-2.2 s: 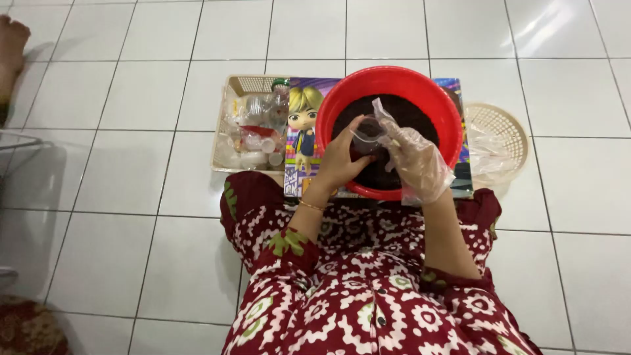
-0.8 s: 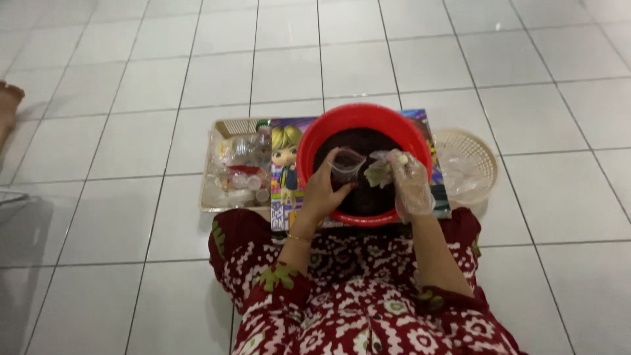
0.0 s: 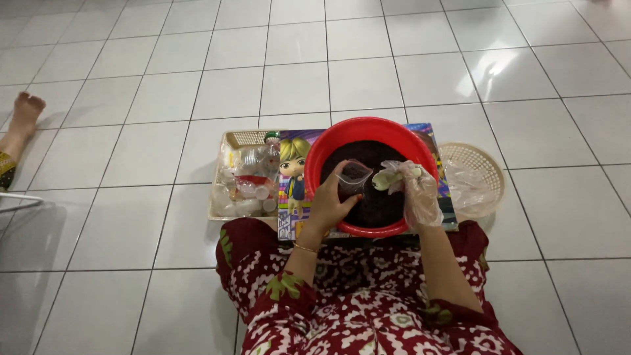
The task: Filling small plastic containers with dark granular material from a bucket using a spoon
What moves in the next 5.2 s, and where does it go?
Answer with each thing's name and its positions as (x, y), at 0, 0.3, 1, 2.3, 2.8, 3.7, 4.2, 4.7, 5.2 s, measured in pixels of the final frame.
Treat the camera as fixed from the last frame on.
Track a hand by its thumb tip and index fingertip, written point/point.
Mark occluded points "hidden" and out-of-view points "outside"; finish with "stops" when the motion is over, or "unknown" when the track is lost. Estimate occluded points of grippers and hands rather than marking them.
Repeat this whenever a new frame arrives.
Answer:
pale green plastic spoon: (388, 177) (388, 180) (389, 179) (397, 161) (386, 175) (386, 184) (402, 162) (405, 174) (380, 172)
right hand: (404, 162)/(396, 172) (402, 166)/(396, 172) (403, 165)/(396, 171) (413, 156)/(410, 154) (405, 164)/(400, 164) (398, 174)/(393, 172) (431, 158)/(429, 157) (396, 163)/(387, 163) (370, 169)/(371, 176)

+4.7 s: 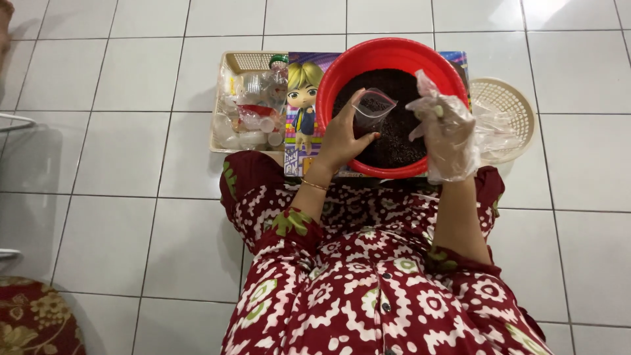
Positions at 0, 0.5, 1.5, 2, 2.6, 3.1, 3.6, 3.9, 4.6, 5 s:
pale green plastic spoon: (437, 110) (406, 108) (412, 118) (414, 119) (412, 121) (414, 121) (425, 115) (455, 108) (430, 83) (408, 109)
right hand: (428, 97)/(417, 96) (395, 104)/(394, 112) (429, 103)/(423, 106) (434, 98)/(418, 106) (430, 103)/(421, 109) (438, 99)/(423, 106) (460, 95)/(450, 101) (494, 100)/(487, 100) (450, 81)/(442, 78) (427, 88)/(420, 96)

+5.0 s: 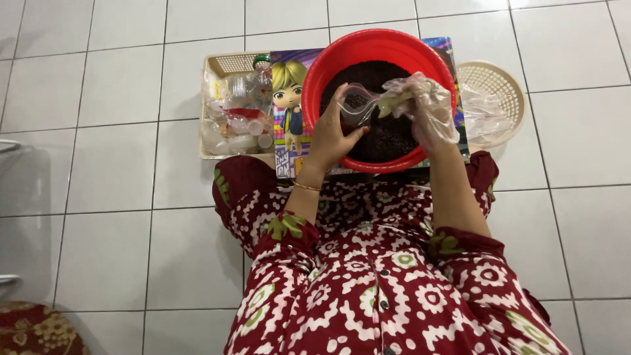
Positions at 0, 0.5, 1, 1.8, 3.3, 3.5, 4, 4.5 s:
pale green plastic spoon: (392, 102) (402, 75) (408, 98) (402, 87) hidden (398, 103) (395, 99) (397, 109)
right hand: (409, 78)/(403, 87) (414, 74)/(429, 58) (423, 78)/(415, 84) (436, 73)/(425, 73) (417, 85)/(405, 78) (390, 96)/(381, 83) (411, 80)/(405, 76) (423, 85)/(421, 88)

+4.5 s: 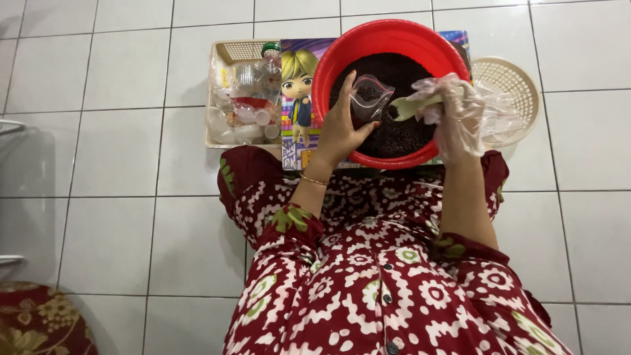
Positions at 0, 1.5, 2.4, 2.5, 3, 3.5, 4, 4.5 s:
pale green plastic spoon: (412, 106) (422, 86) (405, 93) (405, 94) (426, 73) (424, 98) (406, 112) (431, 80)
left hand: (378, 125)/(354, 72) (377, 126)/(354, 75) (386, 125)/(363, 79) (390, 121)/(363, 73) (385, 98)/(343, 58) (377, 132)/(347, 72) (376, 132)/(358, 71) (374, 135)/(360, 75)
right hand: (440, 82)/(438, 85) (445, 74)/(431, 77) (412, 85)/(404, 82) (408, 84)/(407, 83) (455, 65)/(453, 66) (440, 89)/(436, 87) (427, 95)/(420, 95) (462, 78)/(453, 79)

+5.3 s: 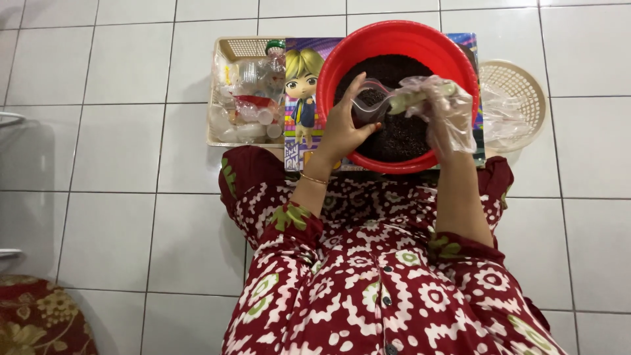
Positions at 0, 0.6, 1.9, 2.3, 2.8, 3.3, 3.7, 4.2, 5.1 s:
pale green plastic spoon: (408, 100) (427, 76) (424, 93) (421, 105) (428, 78) (409, 114) (436, 82) (422, 97) (424, 76)
right hand: (425, 81)/(426, 82) (449, 75)/(450, 69) (439, 84)/(435, 78) (442, 93)/(442, 91) (447, 83)/(448, 78) (434, 98)/(433, 99) (472, 76)/(465, 73) (431, 88)/(427, 82) (457, 76)/(464, 74)

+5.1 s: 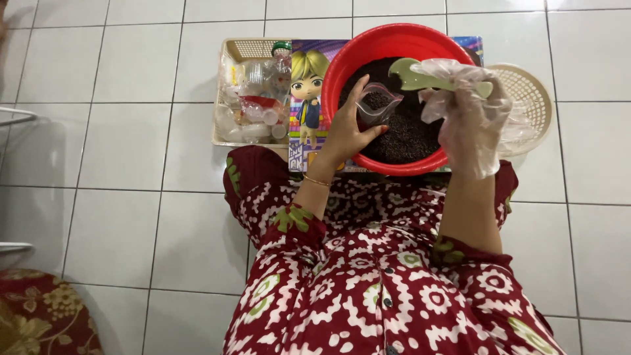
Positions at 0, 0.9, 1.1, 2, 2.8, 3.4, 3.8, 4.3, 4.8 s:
small clear zip bag with dark granules: (378, 104) (373, 103) (376, 106) (366, 108) (363, 110) (361, 113) (363, 110) stops
pale green plastic spoon: (428, 78) (402, 133) stops
bunch of empty clear plastic bags: (518, 124) (518, 124) (518, 124) (518, 124) (485, 118) (503, 124) (539, 126) (542, 180) (537, 181)
left hand: (386, 131)/(367, 77) (379, 134)/(363, 78) (381, 136)/(367, 80) (372, 132)/(360, 77) (373, 131)/(355, 77) (372, 133)/(356, 80) stops
right hand: (461, 79)/(468, 77) (432, 143)/(430, 143) (428, 136)/(432, 113) (480, 124)/(503, 92) (470, 144)/(485, 116) (508, 129)/(509, 127) (553, 130)/(556, 137) (555, 185)/(549, 195) (520, 194)/(553, 180)

